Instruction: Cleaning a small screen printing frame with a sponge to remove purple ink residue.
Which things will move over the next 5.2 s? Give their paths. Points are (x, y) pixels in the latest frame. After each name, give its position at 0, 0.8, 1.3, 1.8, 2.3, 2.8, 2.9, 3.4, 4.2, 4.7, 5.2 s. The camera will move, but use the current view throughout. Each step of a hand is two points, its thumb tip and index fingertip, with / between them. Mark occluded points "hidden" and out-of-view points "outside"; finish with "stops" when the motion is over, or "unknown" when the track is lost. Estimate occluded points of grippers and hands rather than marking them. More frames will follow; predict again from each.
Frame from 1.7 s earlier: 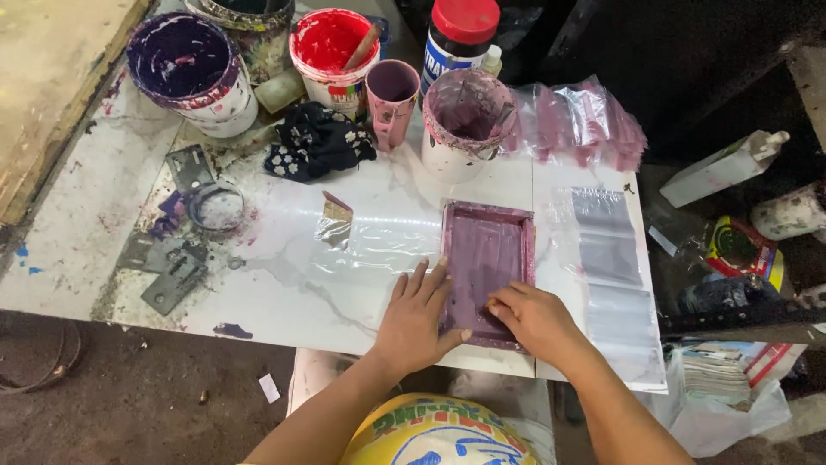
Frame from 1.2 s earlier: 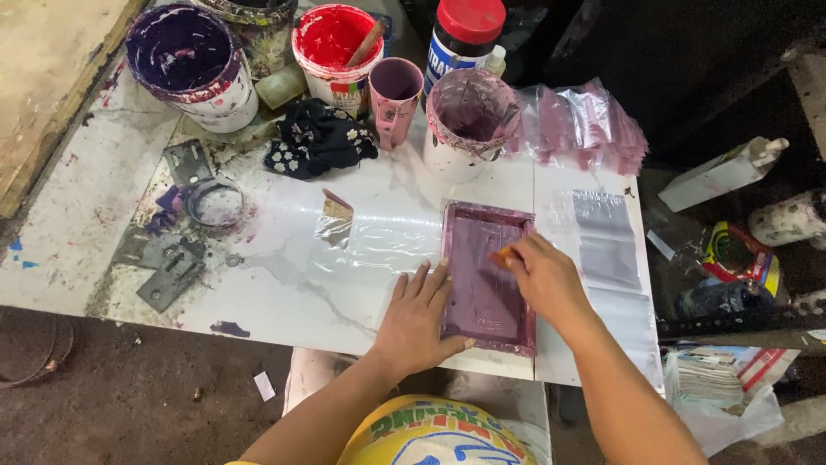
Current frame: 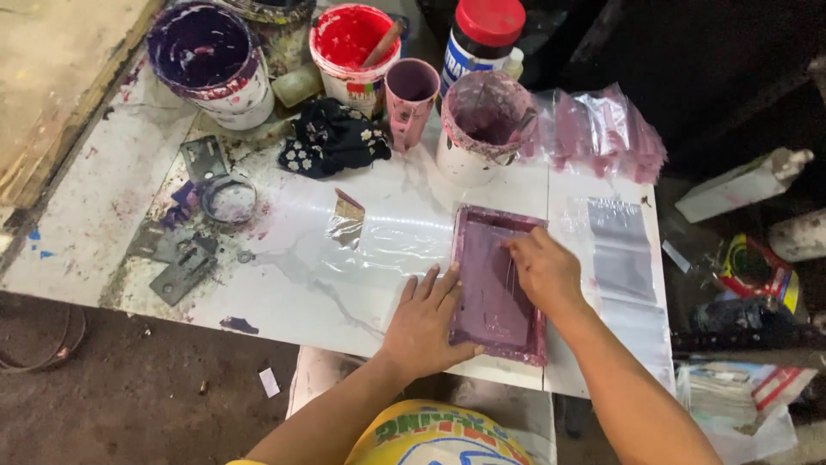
small yellow-orange sponge scraper: (507, 244) (487, 222) (482, 312) (511, 336) (492, 239) (506, 235) (509, 234) (524, 230) (525, 236) (515, 249) (520, 244)
right hand: (513, 247)/(513, 249) (493, 223)/(495, 225) (486, 311)/(486, 315) (520, 340)/(512, 340) (493, 237)/(496, 234) (490, 240)/(495, 241) (490, 239)/(497, 239) (530, 229)/(532, 228) (527, 238)/(530, 235) (518, 253)/(523, 255) (504, 333)/(503, 333)

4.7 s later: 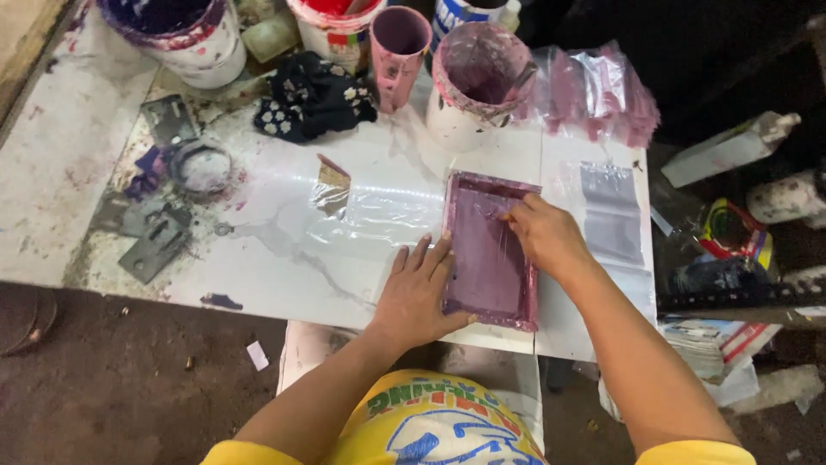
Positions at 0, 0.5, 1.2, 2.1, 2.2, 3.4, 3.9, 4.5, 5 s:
small yellow-orange sponge scraper: (507, 217) (513, 212) (522, 204) (509, 202) (507, 195) (497, 200) (496, 255) (483, 234) (505, 225)
right hand: (511, 221)/(516, 223) (496, 302)/(495, 301) (524, 206)/(527, 204) (510, 206)/(513, 202) (514, 202)/(515, 195) (498, 207)/(497, 204) (505, 260)/(504, 254) (489, 234)/(485, 240) (508, 225)/(510, 223)

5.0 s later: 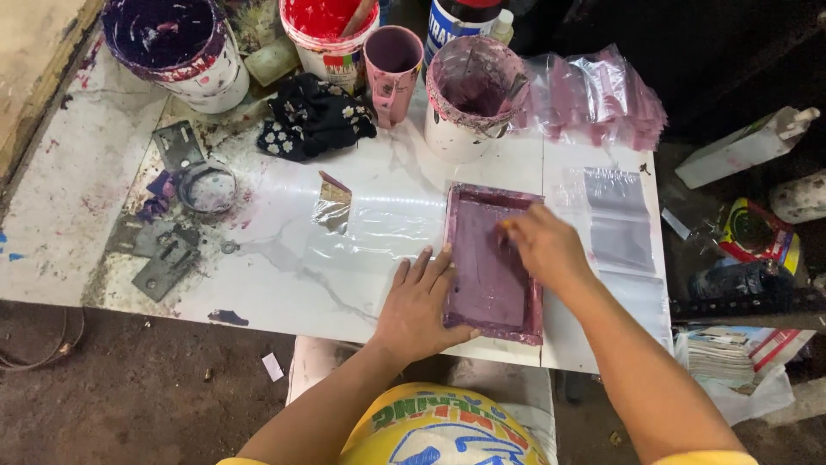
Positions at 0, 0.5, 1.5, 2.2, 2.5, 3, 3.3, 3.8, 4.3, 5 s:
small yellow-orange sponge scraper: (506, 234) (501, 257) (490, 307) (494, 223) (496, 222) (499, 207) (495, 211) (494, 305) (495, 223) (495, 220)
right hand: (509, 234)/(511, 231) (497, 272)/(495, 274) (499, 314)/(491, 314) (496, 227)/(500, 227) (498, 223)/(503, 225) (503, 208)/(505, 212) (498, 213)/(499, 216) (502, 315)/(497, 313) (496, 226)/(499, 222) (496, 225)/(503, 226)

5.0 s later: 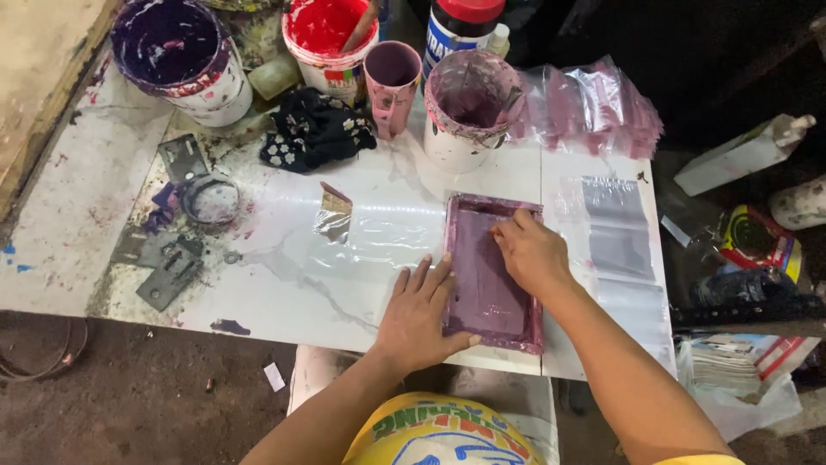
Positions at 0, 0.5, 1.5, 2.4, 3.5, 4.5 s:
small yellow-orange sponge scraper: (494, 230) (489, 220) (487, 220) (493, 309) hidden (479, 212)
left hand: (478, 339)/(454, 277) (479, 340)/(454, 277) (494, 343)/(460, 260) stops
right hand: (496, 235)/(503, 236) (492, 223)/(494, 225) (489, 221)/(497, 232) (498, 315)/(504, 321) (499, 231)/(504, 234) (486, 217)/(482, 212)

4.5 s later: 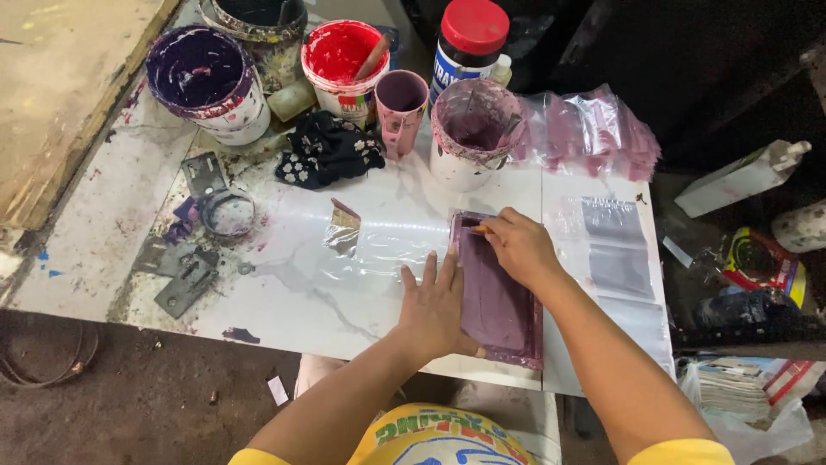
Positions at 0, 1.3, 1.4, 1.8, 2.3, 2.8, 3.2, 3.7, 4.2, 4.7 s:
small yellow-orange sponge scraper: (480, 229) (493, 257) (493, 258) (517, 234) (512, 286) (488, 329) (517, 268) (493, 262) (498, 247) (491, 250)
right hand: (487, 234)/(484, 229) (496, 261)/(497, 259) (498, 260)/(497, 260) (519, 240)/(521, 235) (515, 292)/(517, 290) (495, 332)/(492, 326) (518, 268)/(517, 265) (496, 265)/(495, 261) (502, 252)/(500, 248) (497, 253)/(499, 255)

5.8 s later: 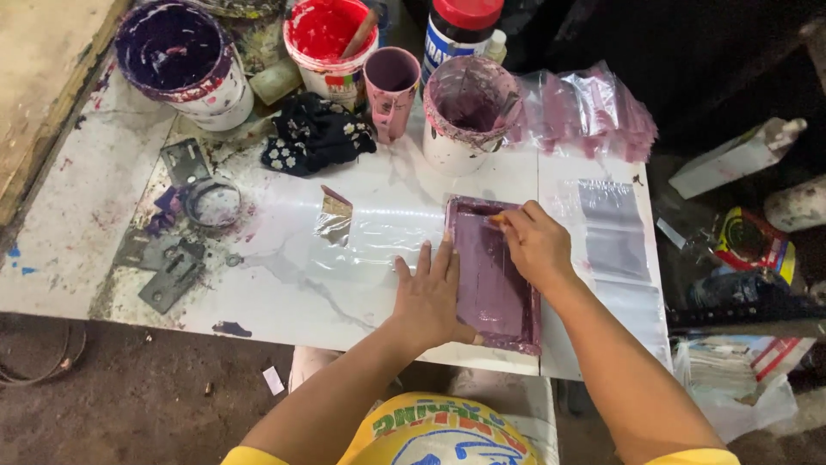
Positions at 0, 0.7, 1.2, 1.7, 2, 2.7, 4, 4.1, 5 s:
small yellow-orange sponge scraper: (499, 218) (489, 312) (490, 235) (489, 218) (482, 292) (499, 221) (485, 272) (487, 307) (501, 233)
right hand: (504, 226)/(503, 222) (503, 324)/(493, 318) (496, 237)/(497, 235) (493, 224)/(490, 223) (493, 293)/(490, 297) (501, 225)/(499, 226) (489, 274)/(492, 279) (494, 310)/(492, 313) (500, 235)/(503, 236)

